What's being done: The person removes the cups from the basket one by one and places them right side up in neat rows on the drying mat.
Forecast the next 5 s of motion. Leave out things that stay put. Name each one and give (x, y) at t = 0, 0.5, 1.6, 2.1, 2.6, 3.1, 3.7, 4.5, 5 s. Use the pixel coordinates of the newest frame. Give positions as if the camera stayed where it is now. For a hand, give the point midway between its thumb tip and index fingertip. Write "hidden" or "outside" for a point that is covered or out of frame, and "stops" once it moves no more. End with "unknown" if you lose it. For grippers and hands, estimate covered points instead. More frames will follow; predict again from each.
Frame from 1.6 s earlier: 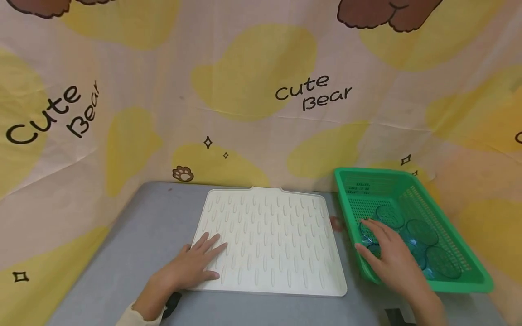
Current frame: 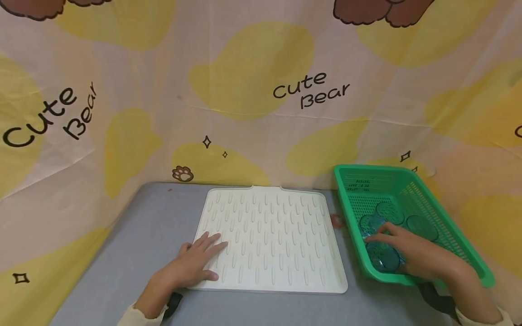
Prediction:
clear blue cup: (383, 255) (386, 251) (381, 226) (372, 226) (354, 227) (327, 223) (304, 222) (272, 209) (266, 203)
right hand: (377, 259) (379, 251) (379, 225) (372, 224) (351, 223) (323, 218) (299, 219) (266, 208) (260, 201)

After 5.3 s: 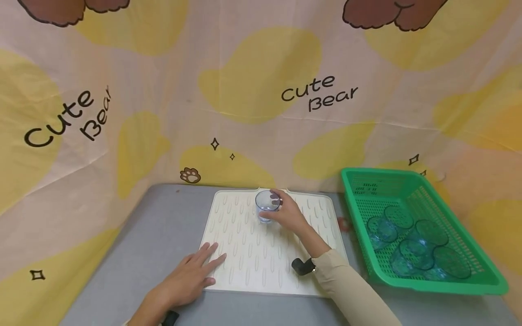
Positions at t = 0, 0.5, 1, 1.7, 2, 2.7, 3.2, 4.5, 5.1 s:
clear blue cup: (268, 206) (257, 206) stops
right hand: (262, 202) (251, 204) (254, 203) (323, 225) (354, 224) (388, 228) (378, 234) (377, 240) (380, 228)

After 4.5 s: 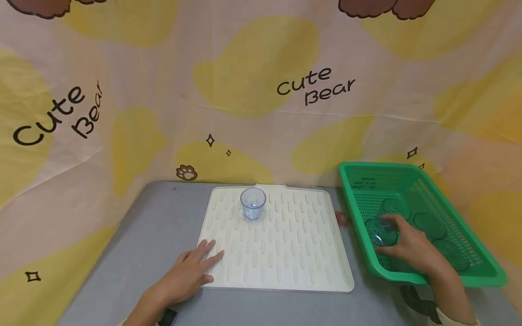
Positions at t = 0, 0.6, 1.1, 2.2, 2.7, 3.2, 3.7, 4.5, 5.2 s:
clear blue cup: (380, 234) (384, 225) (384, 223) (384, 221) (388, 220) (384, 219) (363, 222) (327, 231) (304, 229)
right hand: (375, 235) (378, 223) (380, 220) (382, 219) (386, 217) (384, 215) (362, 219) (322, 229) (297, 228)

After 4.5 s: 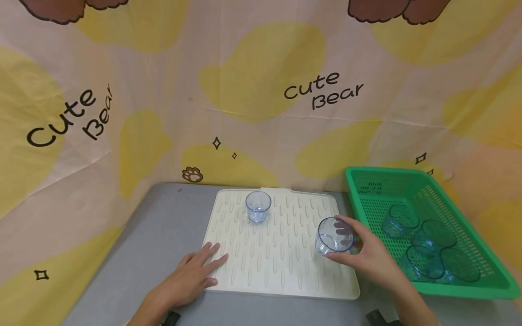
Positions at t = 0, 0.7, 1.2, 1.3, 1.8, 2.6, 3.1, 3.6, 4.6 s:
clear blue cup: (334, 236) (309, 234) (304, 222) (302, 221) (297, 216) (289, 210) (286, 209) (286, 208) (291, 209)
right hand: (327, 235) (302, 233) (298, 219) (297, 217) (293, 212) (285, 207) (283, 206) (282, 205) (286, 206)

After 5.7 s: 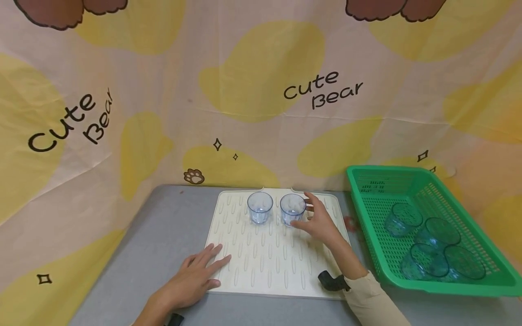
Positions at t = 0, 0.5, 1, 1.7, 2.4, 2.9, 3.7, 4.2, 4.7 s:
clear blue cup: (424, 263) (424, 263) (424, 263) (424, 263) (424, 263) (421, 261) (407, 251) stops
right hand: (295, 207) (328, 214) (389, 215) (413, 229) (427, 251) (424, 249) (406, 243) (404, 251) (404, 246)

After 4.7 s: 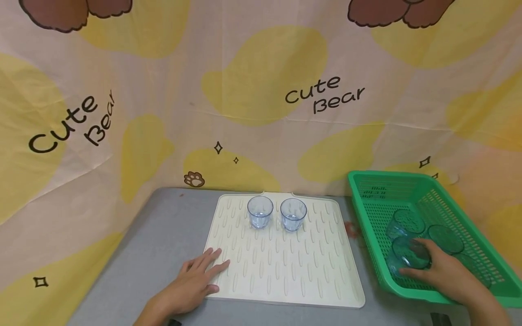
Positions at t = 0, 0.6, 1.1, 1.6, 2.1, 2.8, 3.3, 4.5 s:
clear blue cup: (409, 256) (414, 243) (417, 237) (414, 236) (414, 235) (391, 237) (367, 243) (329, 229)
right hand: (405, 253) (410, 239) (411, 233) (410, 232) (410, 232) (389, 235) (362, 241) (325, 227)

